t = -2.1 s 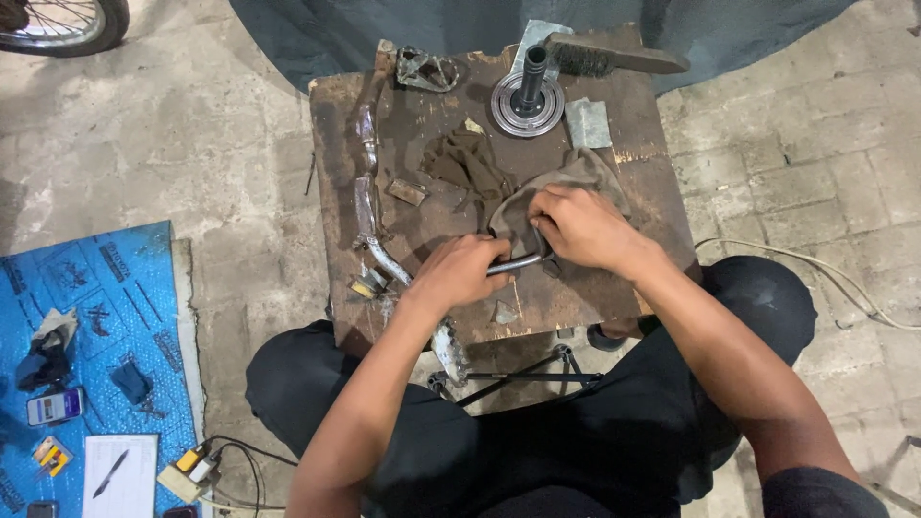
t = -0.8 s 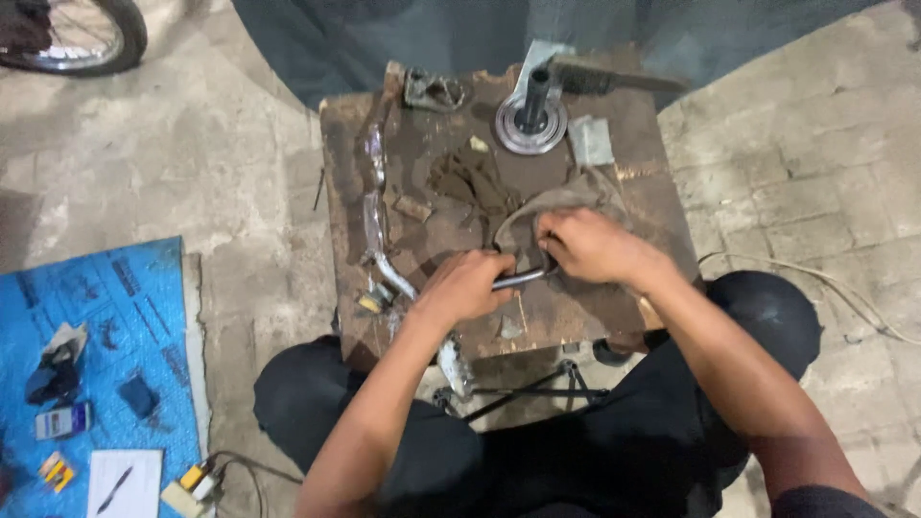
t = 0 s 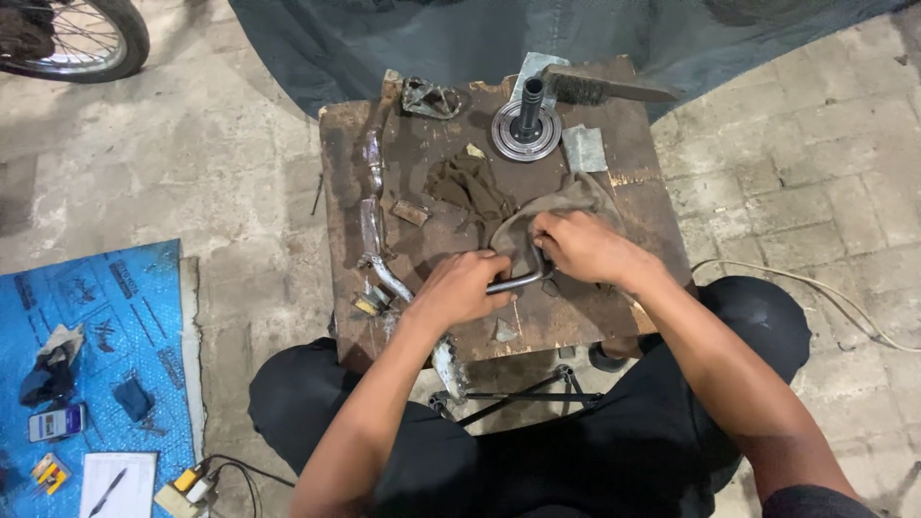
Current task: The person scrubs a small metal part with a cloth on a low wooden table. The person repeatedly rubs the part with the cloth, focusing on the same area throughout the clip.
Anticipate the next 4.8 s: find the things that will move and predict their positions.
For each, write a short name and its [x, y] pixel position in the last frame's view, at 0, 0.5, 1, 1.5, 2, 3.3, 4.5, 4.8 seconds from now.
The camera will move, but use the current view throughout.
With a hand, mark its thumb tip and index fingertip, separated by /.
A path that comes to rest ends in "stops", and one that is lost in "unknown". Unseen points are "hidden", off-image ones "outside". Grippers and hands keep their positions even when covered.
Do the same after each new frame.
left hand: [509, 299]/[508, 281] [512, 300]/[513, 261] stops

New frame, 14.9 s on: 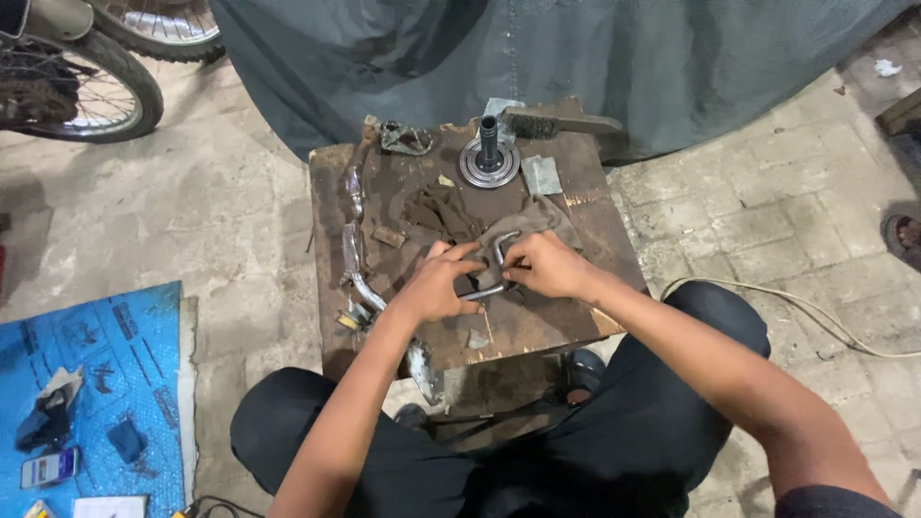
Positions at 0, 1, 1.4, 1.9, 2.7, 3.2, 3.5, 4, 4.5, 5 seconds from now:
small abrasive cloth scrap: [505, 270] [510, 284] [508, 268] [507, 268] [507, 268] [509, 269] [507, 267] [508, 277] [510, 273] [510, 289]
right hand: [505, 272]/[498, 271] [515, 285]/[507, 286] [513, 271]/[510, 271] [511, 271]/[507, 269] [511, 272]/[507, 270] [510, 274]/[508, 273] [510, 271]/[505, 270] [513, 280]/[506, 279] [513, 276]/[507, 277] [519, 292]/[511, 296]

